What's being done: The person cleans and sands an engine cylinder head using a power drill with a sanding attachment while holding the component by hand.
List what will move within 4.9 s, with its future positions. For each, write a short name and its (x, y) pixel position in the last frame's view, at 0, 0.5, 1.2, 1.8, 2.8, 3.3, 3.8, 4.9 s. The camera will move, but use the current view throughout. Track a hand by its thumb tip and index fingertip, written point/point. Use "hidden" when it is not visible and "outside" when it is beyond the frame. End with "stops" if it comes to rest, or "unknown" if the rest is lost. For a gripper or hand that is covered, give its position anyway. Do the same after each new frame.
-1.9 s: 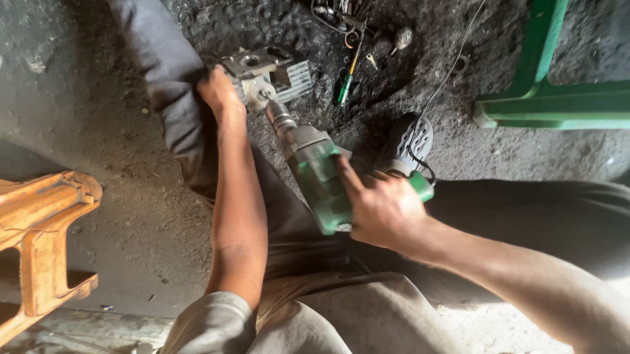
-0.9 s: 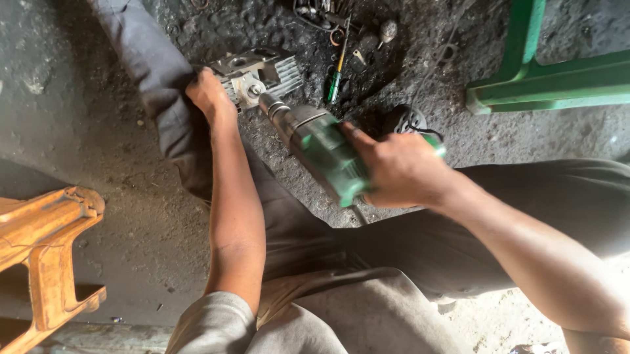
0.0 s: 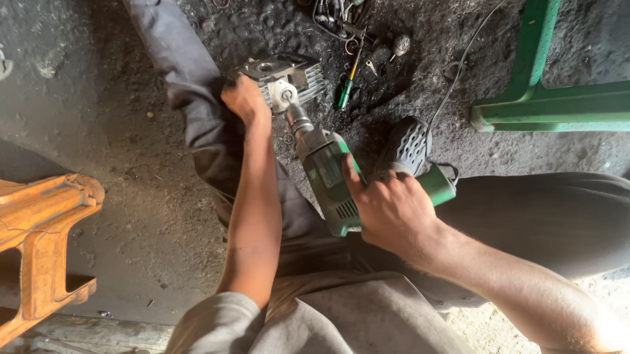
green and grey power drill: (330, 177) (350, 159) (334, 185) (315, 174) (364, 165) (391, 162) (323, 181) (348, 198)
finned metal engine cylinder head: (281, 83) (279, 86) (283, 86) (267, 78) (278, 79) (279, 87) (279, 84) (291, 94)
left hand: (239, 71)/(248, 72) (246, 77)/(247, 75) (241, 76)/(246, 75) (215, 64)/(221, 65) (224, 79)/(236, 75) (229, 86)/(232, 84) (229, 87)/(235, 86) (256, 104)/(258, 103)
right hand: (378, 208)/(354, 156) (386, 209)/(382, 146) (376, 224)/(353, 161) (369, 212)/(352, 151) (399, 205)/(403, 202) (433, 221)/(419, 151) (363, 220)/(352, 154) (398, 228)/(362, 184)

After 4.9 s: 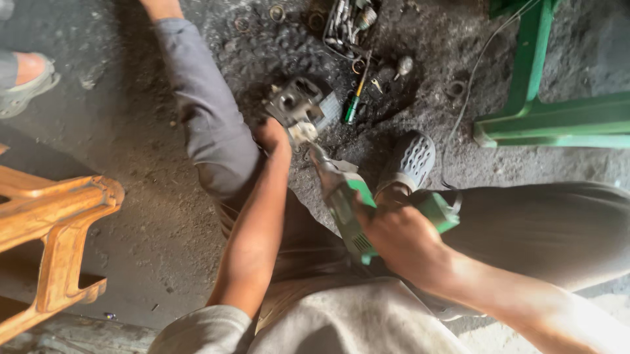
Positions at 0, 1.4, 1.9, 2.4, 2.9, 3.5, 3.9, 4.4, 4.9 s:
green and grey power drill: (349, 206) (311, 128) (367, 183) (392, 167) (389, 168) (385, 167) (388, 166) (396, 161) (359, 163)
finned metal engine cylinder head: (300, 108) (313, 106) (308, 114) (312, 136) (279, 113) (259, 93) (272, 101) (278, 104) (284, 107)
left hand: (266, 117)/(269, 116) (286, 69)/(288, 78) (292, 86)/(276, 77) (294, 143)/(292, 134) (282, 116)/(269, 113) (265, 79)/(250, 76) (282, 97)/(262, 90) (282, 77)/(272, 67) (298, 65)/(283, 49)
right hand: (398, 238)/(363, 193) (337, 157)/(306, 134) (382, 220)/(381, 166) (386, 195)/(404, 168) (388, 203)/(405, 166) (384, 205)/(399, 166) (384, 202)/(399, 165) (412, 213)/(405, 167) (377, 207)/(378, 155)

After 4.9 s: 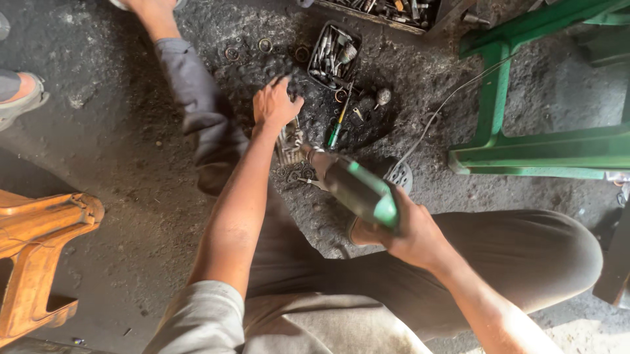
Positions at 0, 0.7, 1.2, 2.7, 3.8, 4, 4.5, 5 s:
green and grey power drill: (356, 189) (366, 150) (381, 127) (375, 191) (354, 194) (353, 195) (343, 184) (346, 181)
finned metal engine cylinder head: (286, 133) (290, 131) (286, 131) (282, 130) (280, 127) (279, 128) (279, 119) (279, 119)
left hand: (300, 93)/(287, 78) (304, 94)/(290, 100) (294, 92)/(285, 92) (283, 94)/(276, 90) (279, 88)/(269, 83) (276, 88)/(267, 84) (307, 144)/(311, 154) (320, 139)/(315, 143)
right hand: (373, 232)/(375, 182) (407, 176)/(380, 136) (414, 156)/(410, 137) (400, 190)/(370, 181) (373, 236)/(356, 180) (370, 221)/(348, 178) (368, 221)/(340, 192) (366, 213)/(348, 183)

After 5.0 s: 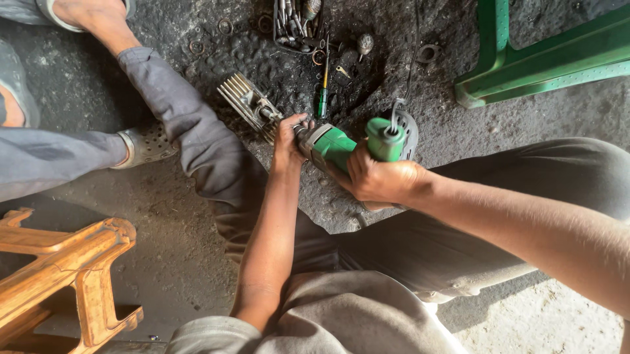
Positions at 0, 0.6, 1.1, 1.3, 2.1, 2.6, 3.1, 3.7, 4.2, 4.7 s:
green and grey power drill: (335, 153) (338, 163) (340, 133) (363, 133) (345, 152) (341, 163) (344, 162) (307, 172) (314, 178) (321, 180)
left hand: (304, 114)/(300, 119) (255, 69)/(238, 73) (245, 71)/(239, 75) (248, 70)/(239, 72) (246, 69)/(238, 68) (245, 69)/(236, 67) (243, 68)/(236, 67) (229, 70)/(217, 68) (227, 68)/(213, 65) (227, 64)/(216, 63)
right hand: (355, 185)/(328, 158) (365, 192)/(331, 150) (387, 154)/(349, 105) (405, 134)/(361, 109) (376, 159)/(334, 135) (361, 177)/(330, 165) (367, 181)/(337, 168) (335, 204)/(324, 145) (345, 196)/(323, 155) (349, 196)/(321, 158)

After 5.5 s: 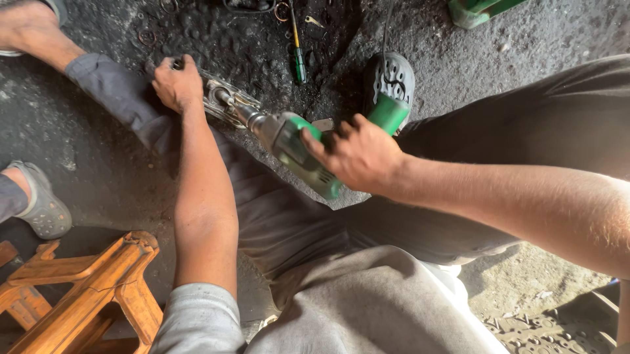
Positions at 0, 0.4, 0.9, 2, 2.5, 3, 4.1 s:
green and grey power drill: (303, 152) (306, 147) (286, 127) (287, 140) (310, 161) (296, 155) (311, 157)
left hand: (186, 56)/(178, 57) (188, 55)/(178, 58) (226, 100)/(226, 118) (202, 58)/(185, 64) (193, 55)/(189, 61) (194, 57)/(186, 59) (190, 54)/(180, 56)
right hand: (342, 164)/(306, 133) (339, 150)/(303, 131) (323, 124)/(298, 107) (332, 151)/(306, 120) (338, 174)/(302, 151) (327, 174)/(293, 139) (346, 172)/(312, 151)

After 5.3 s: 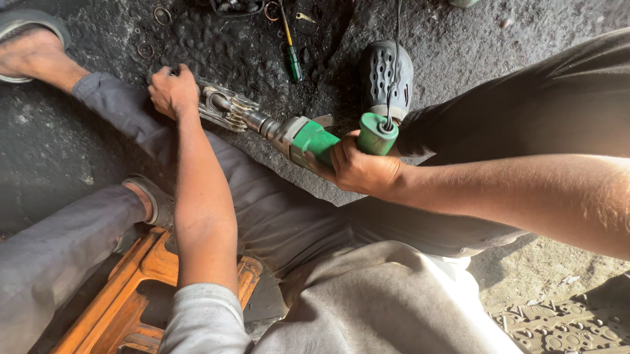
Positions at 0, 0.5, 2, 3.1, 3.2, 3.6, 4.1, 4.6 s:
green and grey power drill: (313, 148) (305, 143) (270, 101) (277, 79) (282, 72) (285, 49) (284, 54) (289, 49)
finned metal engine cylinder head: (215, 101) (212, 103) (225, 118) (232, 118) (235, 119) (235, 115) (242, 114) (241, 113)
left hand: (182, 65)/(175, 69) (179, 66)/(174, 71) (189, 92)/(179, 95) (200, 92)/(190, 88) (200, 91)/(192, 87) (200, 82)/(194, 80) (210, 79)/(203, 76) (209, 79)/(202, 79)
right hand: (344, 165)/(308, 151) (334, 163)/(299, 147) (323, 110)/(276, 44) (330, 92)/(301, 34) (338, 85)/(318, 32) (331, 72)/(339, 48) (341, 67)/(345, 40) (337, 57)/(344, 32)

